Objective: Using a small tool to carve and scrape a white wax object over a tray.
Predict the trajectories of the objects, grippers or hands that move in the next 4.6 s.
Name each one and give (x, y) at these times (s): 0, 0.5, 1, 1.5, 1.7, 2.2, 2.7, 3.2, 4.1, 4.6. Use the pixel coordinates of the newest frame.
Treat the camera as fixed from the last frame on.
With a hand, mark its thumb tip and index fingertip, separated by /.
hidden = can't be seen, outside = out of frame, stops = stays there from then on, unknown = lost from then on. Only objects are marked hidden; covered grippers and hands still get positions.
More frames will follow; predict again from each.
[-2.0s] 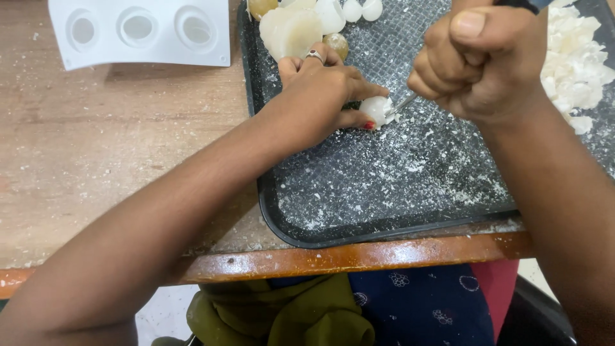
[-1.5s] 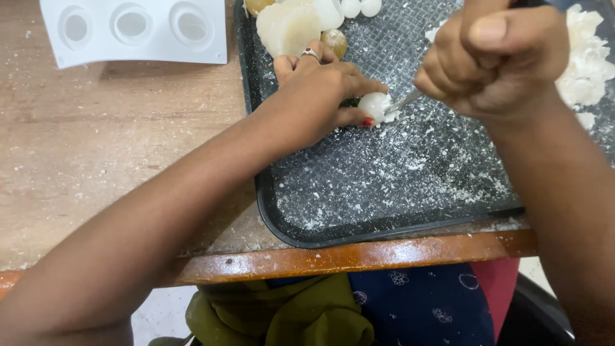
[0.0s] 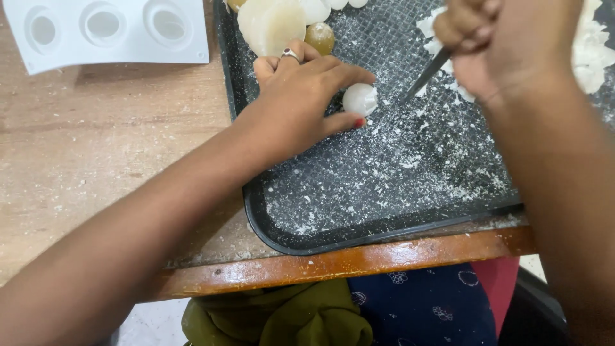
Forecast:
knife with blue and black handle: (434, 66) (423, 70) (408, 75) (386, 87) (377, 92) (376, 92) (383, 82) (387, 93) (382, 96) (404, 75)
left hand: (359, 129)/(370, 83) (352, 121)/(369, 82) (353, 119)/(367, 80) (351, 120)/(370, 80) (349, 119)/(366, 78) (346, 122)/(362, 80) (349, 121)/(364, 79) (355, 120)/(364, 80) stops
right hand: outside outside/(525, 32) outside/(504, 46) (447, 15)/(464, 63) (410, 14)/(432, 73) (398, 1)/(432, 47) outside/(440, 29) (455, 6)/(473, 57) (430, 37)/(458, 72) outside/(477, 31)

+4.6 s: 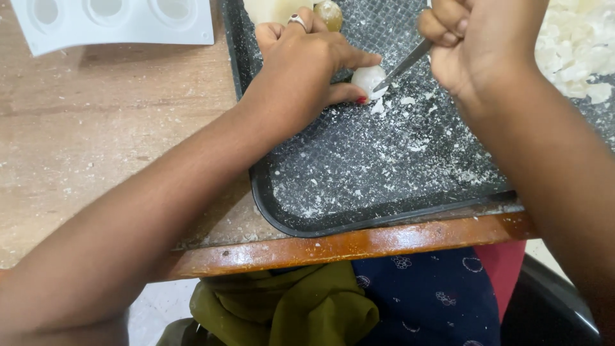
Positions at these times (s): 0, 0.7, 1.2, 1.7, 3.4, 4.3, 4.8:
small round white wax piece: (369, 81) (373, 76) (358, 72) (352, 74) (365, 80) stops
knife with blue and black handle: (413, 58) (443, 56) (415, 67) (407, 86) (460, 61) (456, 45) (448, 40)
left hand: (362, 101)/(376, 60) (372, 97)/(362, 64) (356, 91)/(360, 52) (348, 94)/(350, 56) (361, 99)/(365, 66) (360, 98)/(366, 62) (359, 98)/(367, 61)
right hand: outside/(489, 10) outside/(555, 38) outside/(504, 39) outside/(513, 51) outside/(542, 22) (571, 22)/(575, 72) outside/(580, 52)

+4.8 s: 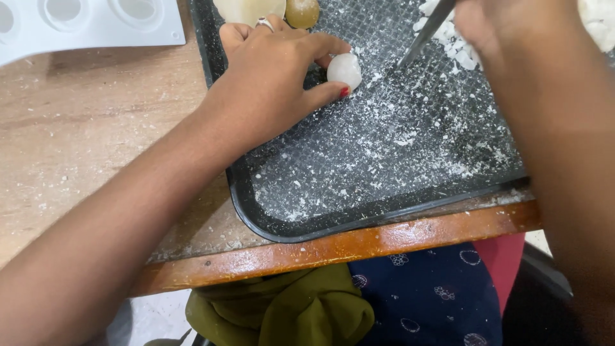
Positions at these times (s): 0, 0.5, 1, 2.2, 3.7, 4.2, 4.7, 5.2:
knife with blue and black handle: (432, 25) (413, 37) (389, 56) (402, 45) (375, 51) (370, 52) (392, 36) (382, 41)
right hand: outside/(569, 31) outside/(507, 17) outside/(475, 36) outside/(504, 26) outside outside/(395, 7) outside outside

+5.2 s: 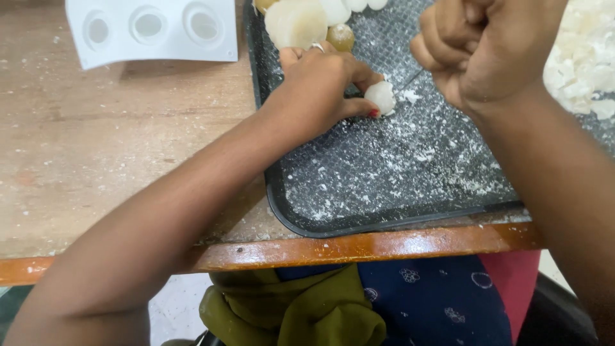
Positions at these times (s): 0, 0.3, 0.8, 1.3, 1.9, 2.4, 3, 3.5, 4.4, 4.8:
small round white wax piece: (380, 98) (379, 95) (377, 93) (371, 87) (372, 91) (370, 91) (371, 91) (374, 89) (373, 84) (366, 87)
knife with blue and black handle: (415, 77) (460, 5) (432, 32) outside (415, 69) (398, 76) (402, 73) (398, 74) (440, 49) (410, 71)
left hand: (376, 114)/(378, 87) (375, 112)/(377, 85) (370, 108)/(375, 76) (372, 107)/(367, 75) (370, 106)/(382, 73) (367, 107)/(378, 75) (369, 106)/(380, 74) (370, 105)/(385, 71) (370, 100)/(380, 65) (357, 102)/(372, 70)
right hand: outside/(483, 35) (411, 24)/(431, 50) (389, 47)/(412, 67) outside/(446, 16) outside/(499, 17) outside/(467, 49) outside/(485, 39) outside/(459, 24) outside outside/(486, 27)

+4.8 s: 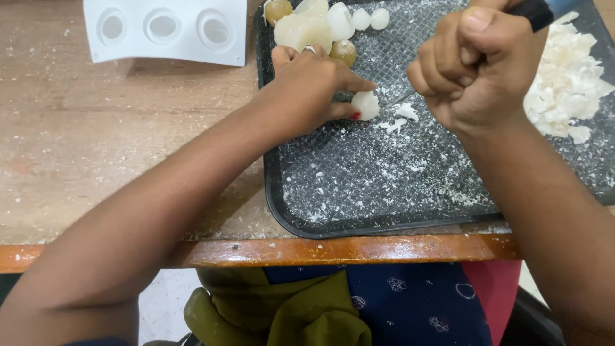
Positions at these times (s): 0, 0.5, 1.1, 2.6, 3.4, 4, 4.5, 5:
small round white wax piece: (365, 105) (364, 106) (367, 103) (369, 103) (367, 103) (372, 105) (352, 95) (351, 97)
knife with blue and black handle: (407, 96) (398, 94) (431, 38) (401, 89) (387, 95) (405, 84) (507, 37) (385, 96)
left hand: (356, 118)/(372, 90) (355, 119)/(370, 91) (354, 114)/(365, 88) (367, 119)/(372, 85) (366, 119)/(374, 88) (366, 122)/(383, 91) (346, 111)/(364, 80) (342, 106)/(360, 80)
right hand: (474, 19)/(476, 65) (471, 21)/(471, 62) (381, 45)/(403, 72) (471, 19)/(472, 66) (423, 34)/(446, 79) outside/(480, 23) (454, 30)/(458, 79) (449, 36)/(446, 80)

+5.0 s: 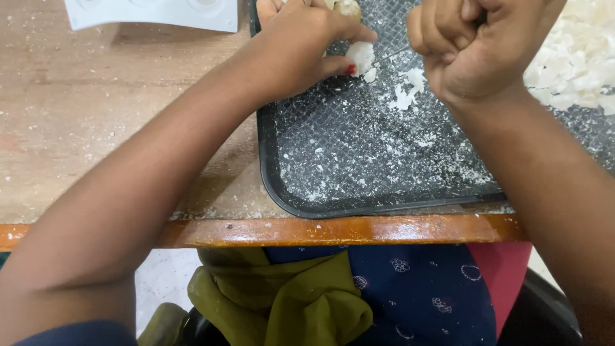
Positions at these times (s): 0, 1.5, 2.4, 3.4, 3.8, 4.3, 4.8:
small round white wax piece: (360, 58) (366, 53) (369, 62) (384, 70) stops
knife with blue and black handle: (400, 52) (409, 50) (390, 57) (402, 64) (427, 49) (415, 51) (408, 55)
left hand: (351, 69)/(371, 38) (357, 79)/(381, 37) (358, 80)/(386, 41) (374, 86)/(394, 53) (369, 84)/(391, 52) stops
right hand: outside/(473, 30) outside/(499, 23) outside/(453, 41) outside/(477, 29) outside/(510, 18) outside/(493, 33) (468, 1)/(477, 46)

